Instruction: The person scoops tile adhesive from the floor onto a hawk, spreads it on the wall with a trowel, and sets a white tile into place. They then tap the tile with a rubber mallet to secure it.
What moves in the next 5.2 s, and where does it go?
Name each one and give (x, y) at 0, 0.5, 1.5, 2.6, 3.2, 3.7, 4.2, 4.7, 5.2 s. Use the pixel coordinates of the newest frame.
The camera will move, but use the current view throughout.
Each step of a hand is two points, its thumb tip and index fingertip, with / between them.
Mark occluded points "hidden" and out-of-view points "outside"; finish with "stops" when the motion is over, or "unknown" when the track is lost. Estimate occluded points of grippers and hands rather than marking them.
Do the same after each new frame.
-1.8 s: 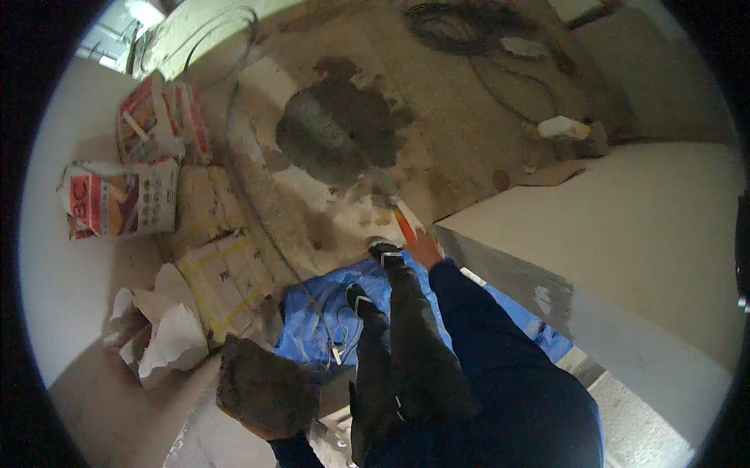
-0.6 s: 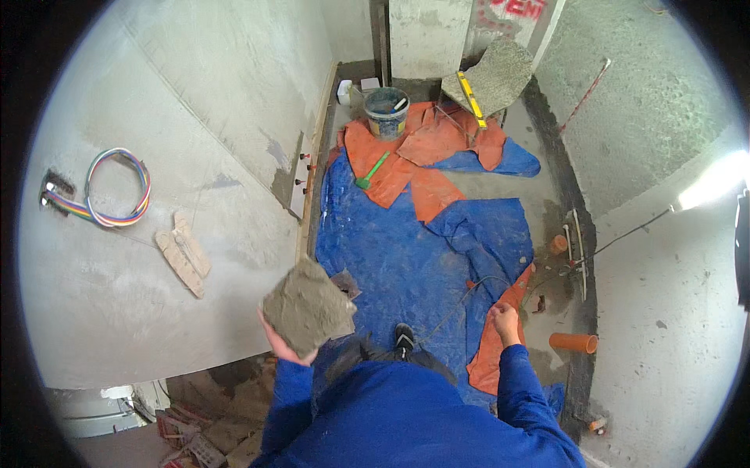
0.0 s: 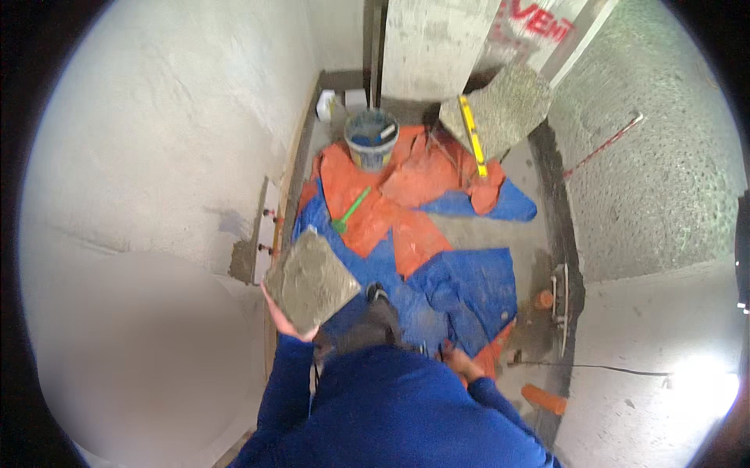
white square tile with adhesive on its back: (311, 281) (290, 166) (324, 192) (325, 199) (325, 203) (324, 202) (324, 203) (317, 193) (310, 177)
left hand: (262, 282)/(284, 260) (258, 168)/(269, 157) (313, 199)/(314, 191) (313, 209)/(313, 198) (312, 215)/(315, 204) (312, 214)/(315, 201) (311, 215)/(310, 203) (308, 206)/(305, 195) (305, 182)/(301, 182)
right hand: (436, 361)/(437, 354) (415, 203)/(415, 207) (328, 165)/(321, 167) (336, 192)/(322, 185) (383, 167)/(383, 166) (378, 162)/(378, 161) (355, 163)/(347, 158) (330, 182)/(323, 179) (315, 167)/(311, 168)

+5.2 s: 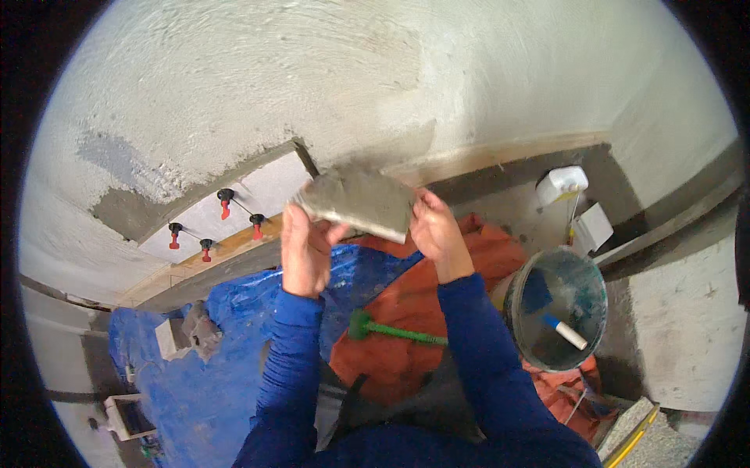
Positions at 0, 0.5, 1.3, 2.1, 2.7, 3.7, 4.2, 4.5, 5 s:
white square tile with adhesive on its back: (355, 201) (364, 155) (358, 152) (355, 153) (359, 156) (349, 151) (349, 153) (351, 145) (351, 145)
left hand: (290, 200)/(314, 182) (352, 148)/(349, 171) (343, 148)/(341, 170) (322, 190)/(326, 193) (327, 249)/(326, 251) (353, 325)/(347, 311) (337, 240)/(337, 226) (325, 219)/(319, 208) (336, 208)/(330, 189)
right hand: (413, 197)/(406, 187) (429, 161)/(421, 161) (423, 152)/(415, 155) (375, 157)/(411, 156) (325, 175)/(371, 159) (350, 177)/(390, 168) (356, 177)/(393, 167) (366, 294)/(373, 278) (398, 332)/(394, 313)

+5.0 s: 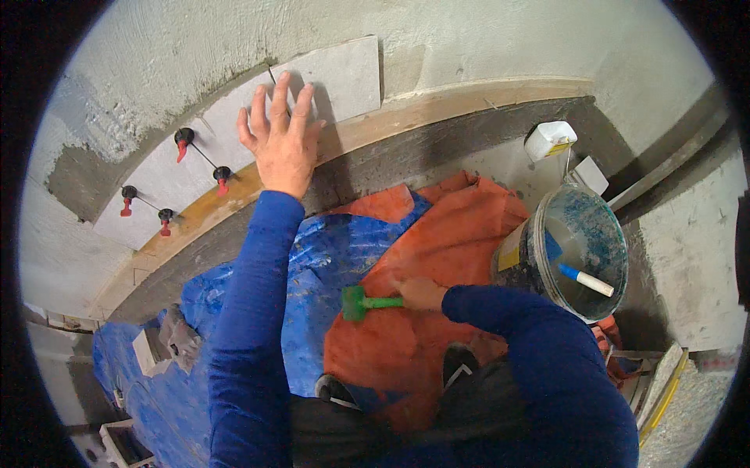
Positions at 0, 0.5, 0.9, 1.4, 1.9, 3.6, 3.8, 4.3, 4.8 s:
green rubber mallet: (390, 302) (395, 298) (385, 191) (391, 143) (380, 123) (391, 134) (387, 131) (404, 146) (414, 142)
left hand: (317, 126)/(312, 90) (319, 120)/(329, 80) (320, 117)/(324, 76) (332, 110)/(335, 67) (316, 109)/(327, 71) (360, 95)/(369, 58) (363, 93)/(372, 56) (351, 116)/(352, 78) (340, 158)/(334, 118)
right hand: (401, 308)/(393, 286) (415, 301)/(409, 288) (410, 205)/(419, 188) (413, 162)/(429, 150) (406, 148)/(420, 140) (420, 150)/(431, 144) (417, 151)/(426, 144) (419, 166)/(430, 160) (421, 160)/(433, 154)

